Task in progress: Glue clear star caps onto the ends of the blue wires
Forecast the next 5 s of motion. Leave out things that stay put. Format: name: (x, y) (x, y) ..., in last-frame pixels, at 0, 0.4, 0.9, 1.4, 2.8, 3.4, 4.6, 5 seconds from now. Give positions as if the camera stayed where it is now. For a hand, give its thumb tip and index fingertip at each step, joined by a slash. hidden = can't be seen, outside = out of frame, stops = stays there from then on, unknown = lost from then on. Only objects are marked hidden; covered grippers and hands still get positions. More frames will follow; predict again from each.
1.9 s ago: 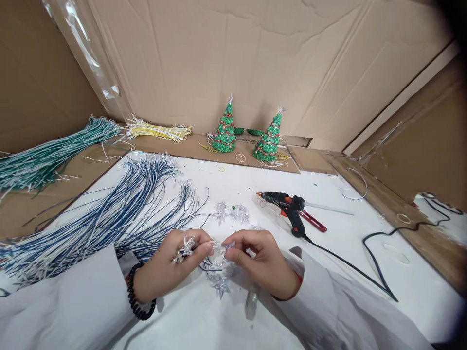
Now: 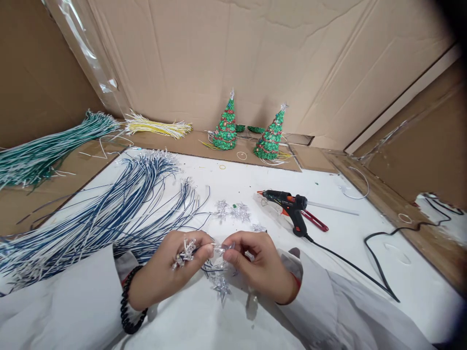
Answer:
bunch of blue wires with white ends: (185, 254) (180, 237) (183, 247) (183, 241) (196, 251) (187, 243) (179, 232) (179, 233)
black and orange hot glue gun: (288, 202) (288, 202) (288, 202) (288, 202) (288, 202) (288, 202) (273, 222) (274, 228)
clear plastic star cap: (221, 250) (218, 271) hidden hidden hidden hidden hidden hidden
clear plastic star cap: hidden hidden hidden hidden (221, 244) (217, 236) (211, 224) (212, 225)
left hand: (214, 245)/(206, 262) (204, 230)/(207, 239) (205, 237)/(212, 245) (207, 232)/(210, 241) (220, 249)/(222, 257) (211, 239)/(213, 248) (204, 229)/(207, 237) (205, 229)/(209, 234)
right hand: (224, 251)/(222, 253) (219, 281)/(222, 277) (292, 244)/(292, 257) (324, 258)/(313, 253) (223, 241)/(222, 229) (290, 223)/(283, 231) (260, 230)/(263, 230) (264, 238)/(266, 236)

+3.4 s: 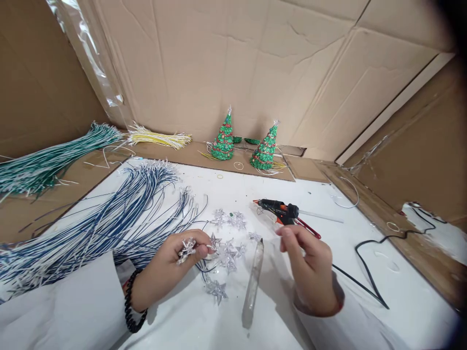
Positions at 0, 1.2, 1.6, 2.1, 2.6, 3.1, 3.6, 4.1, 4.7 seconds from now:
bunch of blue wires with white ends: (187, 250) (179, 239) (180, 240) (184, 247) (184, 247) (181, 242) stops
black and orange hot glue gun: (281, 210) (268, 230) (269, 236) (266, 238) (266, 239) (268, 247) (267, 248) (264, 238) (259, 241)
clear plastic star cap: (215, 243) (210, 232) (211, 233) (213, 241) (213, 241) (212, 237) (211, 235) (209, 236) (213, 246)
left hand: (210, 246)/(211, 255) (203, 237)/(206, 244) (204, 236)/(207, 242) (207, 245)/(211, 254) (207, 245)/(210, 254) (206, 241)/(208, 248) (205, 239)/(208, 245) (205, 240)/(208, 247) (205, 240)/(205, 250)
right hand: (284, 231)/(278, 238) (256, 238)/(259, 238) (260, 246)/(261, 244) (259, 248)/(263, 247) (259, 249)/(266, 249) (258, 249)/(266, 255) (257, 250)/(260, 253) (252, 248)/(257, 249) (253, 252)/(257, 255)

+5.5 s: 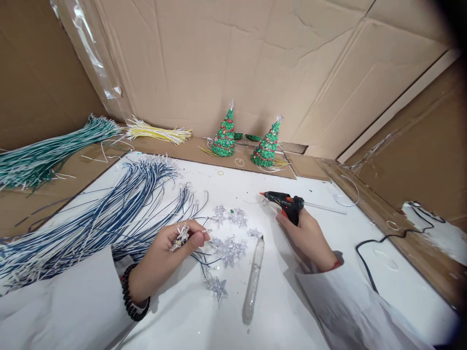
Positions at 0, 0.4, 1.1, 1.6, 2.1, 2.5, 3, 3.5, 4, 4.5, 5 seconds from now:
bunch of blue wires with white ends: (181, 236) (182, 235) (184, 238) (186, 242) (189, 247) (188, 247) (191, 253) (191, 256) stops
clear plastic star cap: (217, 245) (217, 245) (234, 232) (232, 239) (231, 244) (232, 244) (224, 250) (222, 252) stops
left hand: (206, 234)/(205, 243) (205, 234)/(204, 243) (208, 237)/(207, 247) (211, 242)/(213, 251) (214, 246)/(212, 256) (214, 245)/(212, 256) (216, 249)/(211, 264) (215, 253)/(210, 267) stops
right hand: (282, 214)/(286, 212) (255, 249)/(263, 248) (232, 234)/(227, 229) (231, 243)/(230, 236) (229, 251)/(226, 241) (232, 247)/(228, 240) (226, 255)/(223, 250) (223, 257)/(222, 254) stops

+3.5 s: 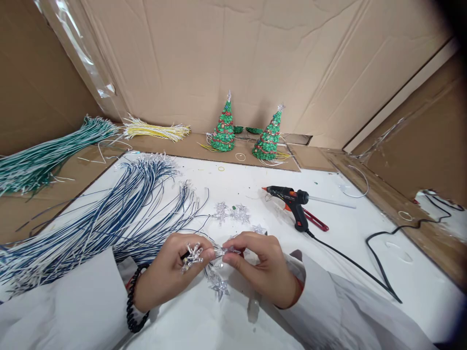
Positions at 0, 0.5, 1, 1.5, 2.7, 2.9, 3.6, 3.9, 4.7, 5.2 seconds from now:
bunch of blue wires with white ends: (192, 256) (192, 258) (193, 259) (193, 258) (176, 234) (185, 231) (194, 227) (195, 229) (194, 241) (191, 238)
clear plastic star cap: (259, 230) (259, 230) (259, 230) (259, 230) (259, 230) (259, 230) (254, 233) (248, 232) (211, 246) (209, 243)
left hand: (217, 252)/(212, 266) (217, 252)/(211, 268) (217, 254)/(211, 271) (216, 253)/(211, 270) (201, 228)/(207, 241) (204, 230)/(209, 236) (208, 229)/(199, 247) (212, 235)/(209, 245) (214, 244)/(213, 252) (209, 238)/(193, 261)
right hand: (224, 257)/(223, 253) (224, 258)/(221, 254) (225, 256)/(221, 254) (223, 256)/(221, 254) (248, 233)/(243, 228) (294, 233)/(288, 232) (261, 245)/(248, 240) (251, 235)/(251, 235) (303, 222)/(312, 212) (276, 210)/(277, 216)

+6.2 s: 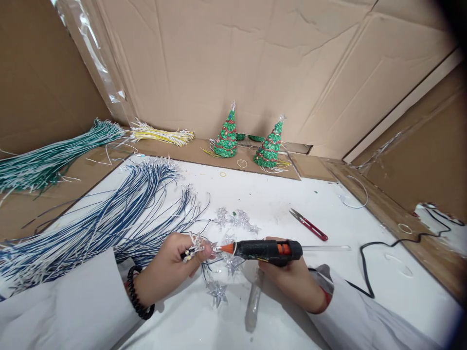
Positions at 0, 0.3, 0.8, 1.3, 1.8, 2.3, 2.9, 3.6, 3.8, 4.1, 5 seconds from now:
bunch of blue wires with white ends: (193, 247) (192, 247) (191, 247) (188, 246) (189, 243) (190, 244) (191, 251) (183, 242) (183, 243) (186, 243) (185, 248)
black and orange hot glue gun: (267, 251) (267, 252) (268, 256) (276, 252) (290, 212) stops
clear plastic star cap: (215, 249) (214, 250) (214, 250) (210, 245) (211, 242) (210, 247) (211, 256) (212, 242) (209, 241) (211, 241) (228, 245)
left hand: (212, 245)/(191, 272) (211, 247)/(191, 272) (211, 244)/(201, 272) (210, 240)/(204, 267) (211, 240)/(210, 257) (208, 243)/(211, 256) (210, 252)/(195, 274) (196, 239)/(194, 278) (196, 239)/(193, 279) (200, 240)/(194, 282) (212, 249)/(209, 258)
right hand: (261, 260)/(262, 258) (262, 261)/(263, 253) (260, 262)/(274, 270) (263, 253)/(270, 264) (282, 216)/(283, 220) (299, 256)/(314, 273) (213, 264)/(205, 243) (215, 248)/(220, 239) (204, 246)/(211, 229) (203, 247)/(216, 230) (230, 248)/(229, 241)

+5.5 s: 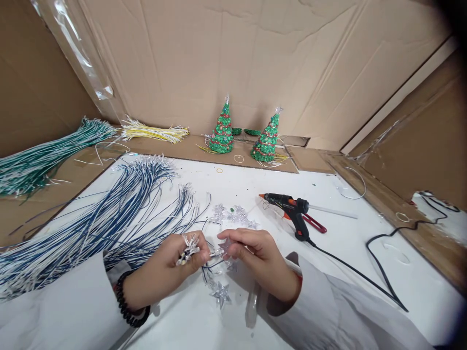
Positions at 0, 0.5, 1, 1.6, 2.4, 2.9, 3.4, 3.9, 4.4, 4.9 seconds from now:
bunch of blue wires with white ends: (189, 250) (191, 256) (191, 257) (191, 258) (192, 248) (183, 245) (190, 234) (196, 241) stops
black and orange hot glue gun: (290, 205) (290, 205) (290, 205) (290, 205) (290, 205) (290, 205) (290, 205) (290, 205) (290, 205) (280, 204)
clear plastic star cap: hidden hidden hidden hidden hidden hidden (251, 225) (207, 234) (208, 241) (211, 245)
left hand: (211, 251)/(202, 265) (214, 257)/(202, 269) (213, 257)/(201, 269) (213, 258)/(202, 270) (210, 246)/(208, 259) (204, 238)/(209, 250) (206, 236)/(204, 247) (209, 246)/(207, 261) (208, 245)/(209, 263) (210, 248)/(209, 265)
right hand: (227, 246)/(216, 240) (229, 252)/(212, 244) (231, 256)/(214, 252) (230, 256)/(214, 253) (227, 250)/(219, 245) (248, 242)/(238, 243) (255, 229)/(247, 226) (218, 240)/(203, 231) (291, 242)/(312, 262) (278, 215)/(278, 214)

